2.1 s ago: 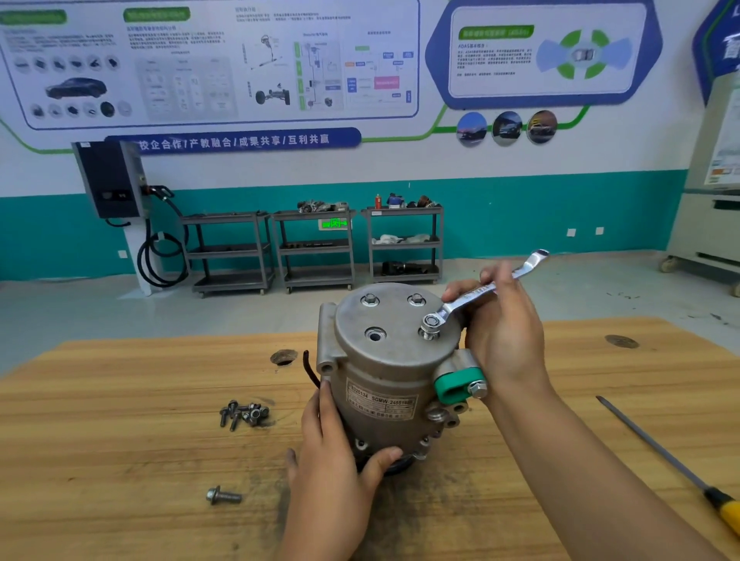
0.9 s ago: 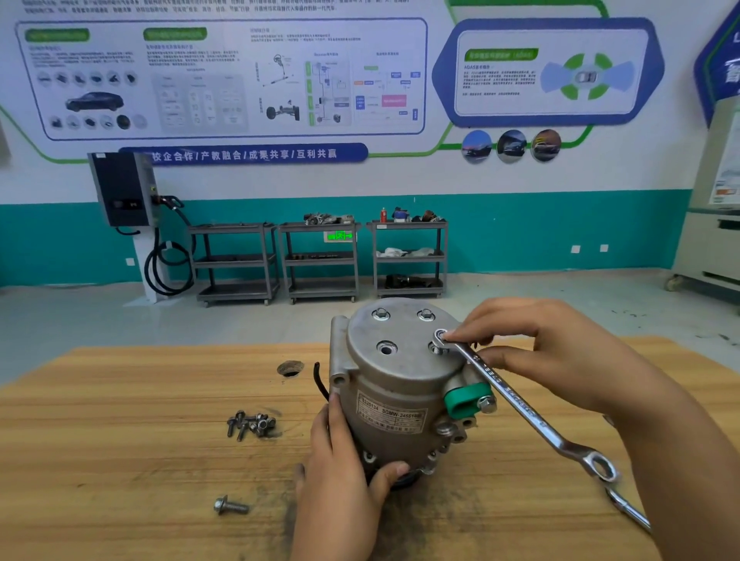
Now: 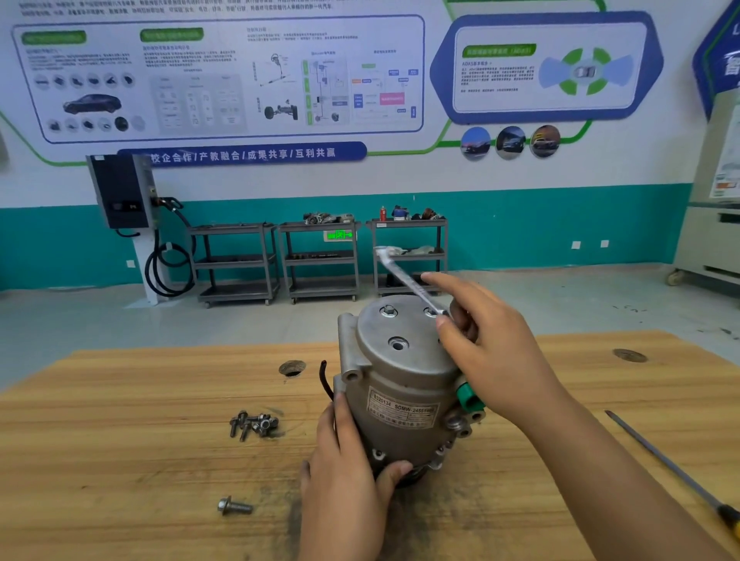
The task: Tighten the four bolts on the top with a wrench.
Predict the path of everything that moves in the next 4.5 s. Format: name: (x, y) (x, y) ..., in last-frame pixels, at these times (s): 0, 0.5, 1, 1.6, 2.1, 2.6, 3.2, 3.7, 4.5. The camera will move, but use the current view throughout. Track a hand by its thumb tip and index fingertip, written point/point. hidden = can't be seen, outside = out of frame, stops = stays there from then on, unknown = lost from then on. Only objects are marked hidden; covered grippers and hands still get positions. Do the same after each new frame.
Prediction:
silver box-end wrench: (414, 286) (471, 320) (538, 379) (387, 352) (406, 293) (434, 288) (468, 340) (445, 395) (393, 303)
right hand: (435, 310)/(413, 275) (473, 309)/(451, 301) (498, 340)/(469, 363) (425, 333)/(407, 314) (454, 310)/(414, 293) (460, 314)/(413, 293) (464, 330)/(467, 336) (446, 346)/(419, 349) (431, 322)/(425, 319)

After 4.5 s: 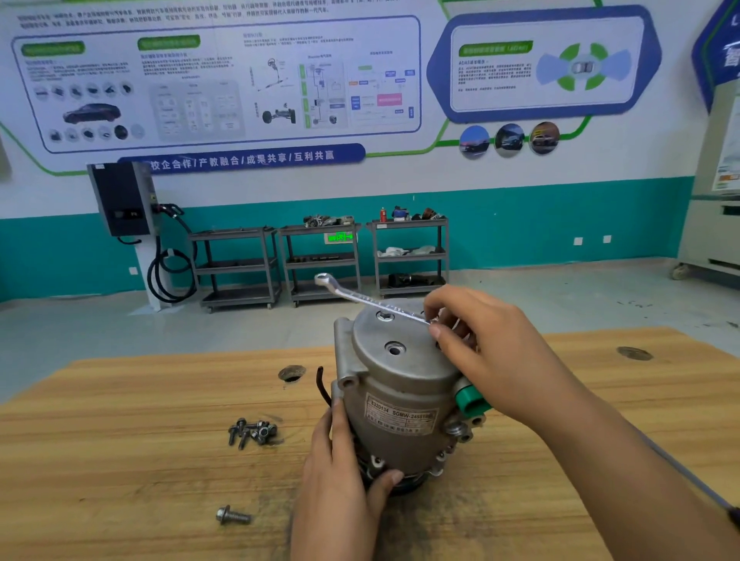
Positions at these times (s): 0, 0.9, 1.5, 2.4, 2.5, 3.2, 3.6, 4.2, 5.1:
silver box-end wrench: (386, 308) (479, 339) (464, 413) (477, 319) (469, 334) (397, 371) (398, 298) (543, 385) (492, 330)
right hand: (426, 326)/(419, 323) (477, 332)/(438, 312) (450, 351)/(419, 342) (459, 321)/(450, 291) (462, 330)/(452, 301) (431, 346)/(414, 332) (428, 319)/(410, 273) (487, 334)/(455, 333) (447, 334)/(434, 312)

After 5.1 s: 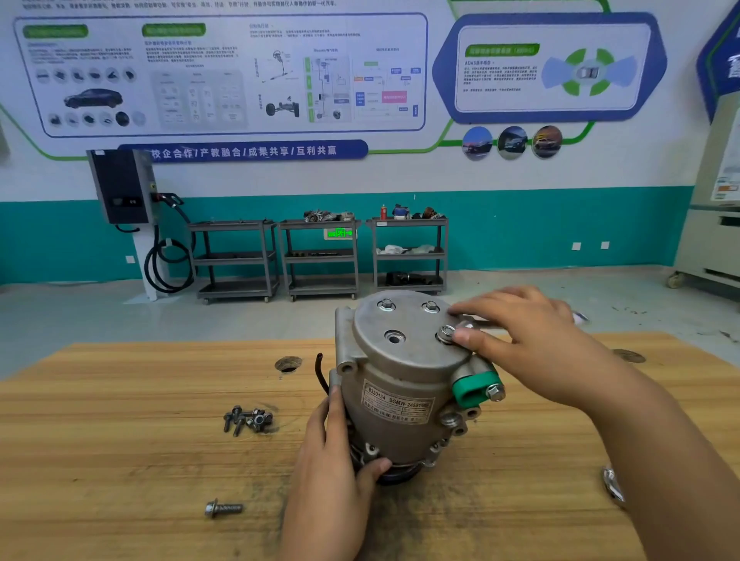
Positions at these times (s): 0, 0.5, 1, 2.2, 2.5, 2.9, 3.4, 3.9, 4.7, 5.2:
silver box-end wrench: (491, 323) (512, 400) (374, 362) (511, 401) (390, 367) (383, 303) (480, 331) (512, 366) (388, 299) (426, 288)
right hand: (447, 326)/(434, 304) (466, 364)/(464, 355) (402, 338)/(395, 329) (458, 352)/(436, 332) (417, 351)/(389, 338) (420, 317)/(423, 304) (477, 303)/(464, 310) (493, 364)/(457, 313) (422, 328)/(395, 309) (453, 311)/(412, 291)

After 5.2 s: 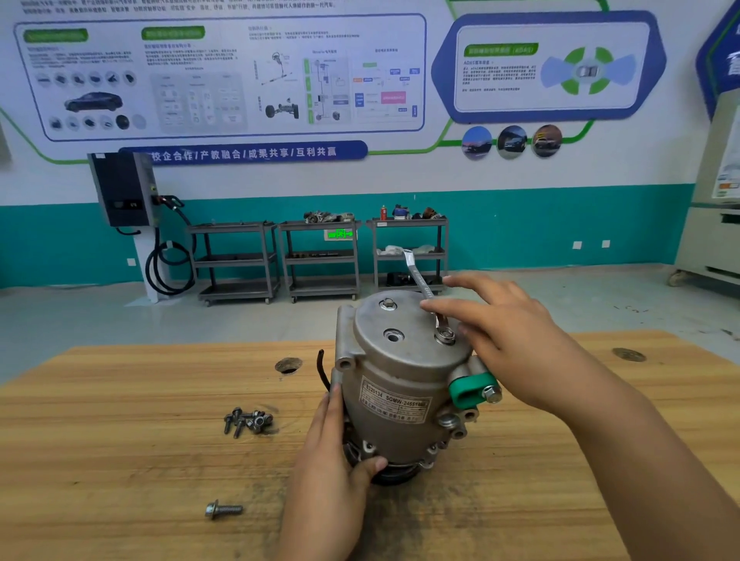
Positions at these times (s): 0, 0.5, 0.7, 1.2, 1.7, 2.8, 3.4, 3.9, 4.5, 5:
silver box-end wrench: (424, 289) (424, 294) (423, 293) (432, 289) (426, 286) (513, 254) (483, 294) (462, 293) (467, 296) (467, 297)
silver flange bolt: (223, 510) (223, 510) (223, 510) (223, 510) (223, 510) (223, 510) (223, 510) (235, 513) (267, 444) (372, 326)
left hand: (384, 458)/(338, 368) (382, 462)/(336, 370) (382, 459)/(331, 368) (384, 455)/(328, 368) (380, 459)/(329, 369) (382, 462)/(334, 372) (388, 453)/(333, 368) (219, 497)/(237, 487) (267, 443)/(265, 444) (367, 317)/(364, 305)
right hand: (451, 312)/(410, 292) (464, 306)/(423, 289) (422, 284)/(407, 291) (415, 287)/(412, 286) (403, 282)/(403, 280) (505, 232)/(494, 235) (468, 280)/(459, 290) (451, 289)/(445, 295) (455, 291)/(444, 292) (458, 290)/(446, 288)

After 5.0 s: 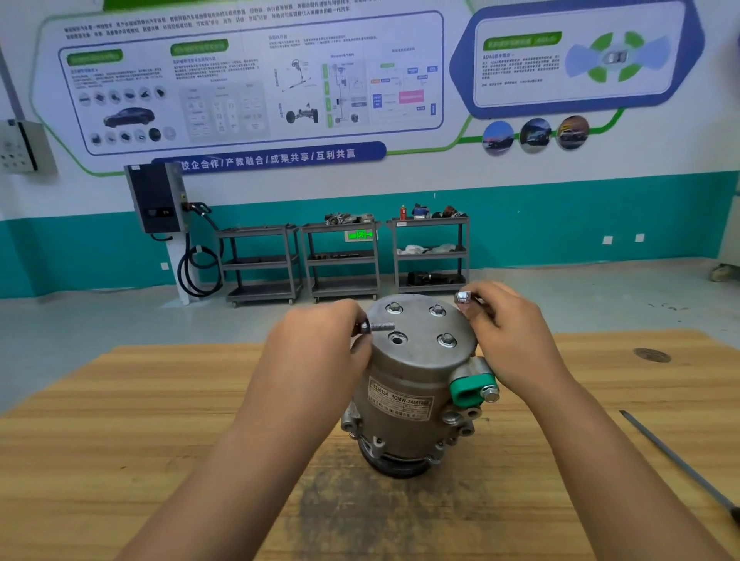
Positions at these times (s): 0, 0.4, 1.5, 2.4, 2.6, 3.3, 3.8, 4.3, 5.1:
silver box-end wrench: (473, 300) (471, 299) (459, 293) (460, 331) (463, 336) (406, 406) (392, 390) (398, 293) (460, 302)
gray metal compressor: (410, 384) (410, 384) (410, 384) (402, 385) (403, 386) (401, 385) (410, 385) (410, 381) (394, 382)
silver flange bolt: (377, 329) (390, 335) (389, 335) (378, 340) (379, 340) (391, 338) hidden hidden (423, 336)
left hand: (374, 320)/(372, 308) (366, 332)/(380, 321) (393, 338)/(396, 313) (401, 377)/(381, 326) (402, 382)/(382, 329) (413, 375)/(396, 329) (410, 395)/(362, 327) (430, 412)/(416, 374) (408, 402)/(394, 353)
right hand: (463, 293)/(452, 291) (460, 294)/(451, 295) (478, 269)/(485, 263) (472, 354)/(443, 324) (475, 364)/(437, 326) (395, 372)/(357, 355) (412, 340)/(376, 316) (421, 313)/(408, 267) (467, 294)/(449, 285)

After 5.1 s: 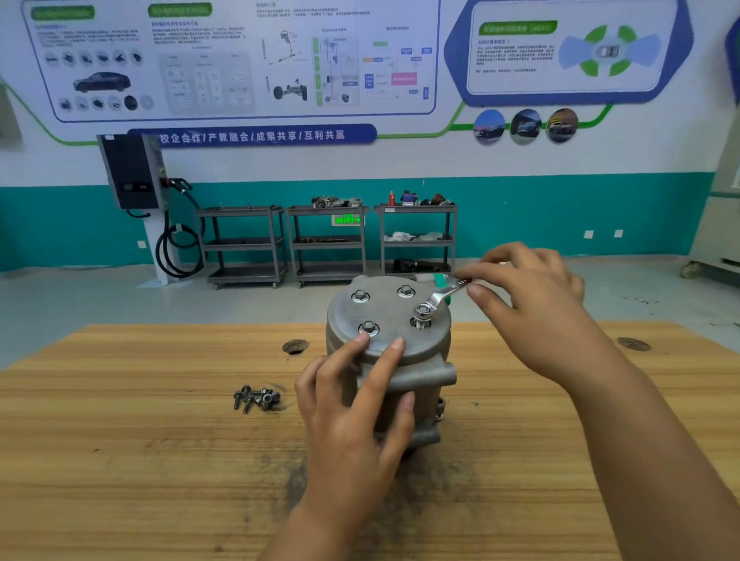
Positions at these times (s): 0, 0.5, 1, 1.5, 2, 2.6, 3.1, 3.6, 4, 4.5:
silver box-end wrench: (460, 283) (518, 349) (375, 367) (380, 276) (454, 279) (487, 382) (379, 347) (390, 274) (451, 274) (492, 334)
silver flange bolt: (422, 317) (428, 319) (432, 315) (436, 312) (428, 317) (430, 316) (437, 314) (442, 313) (436, 315) (429, 317)
left hand: (405, 385)/(392, 333) (417, 389)/(400, 331) (423, 396)/(396, 338) (431, 402)/(411, 337) (418, 399)/(406, 337) (417, 399)/(405, 335) (423, 402)/(413, 337) (427, 401)/(423, 338) (420, 399)/(415, 338) (414, 398)/(407, 337)
right hand: (468, 275)/(449, 265) (526, 372)/(484, 310) (389, 338)/(360, 313) (409, 296)/(417, 287) (431, 282)/(428, 271) (450, 350)/(417, 338) (420, 311)/(406, 296) (416, 296)/(398, 264) (414, 291)/(417, 271) (478, 333)/(450, 304)

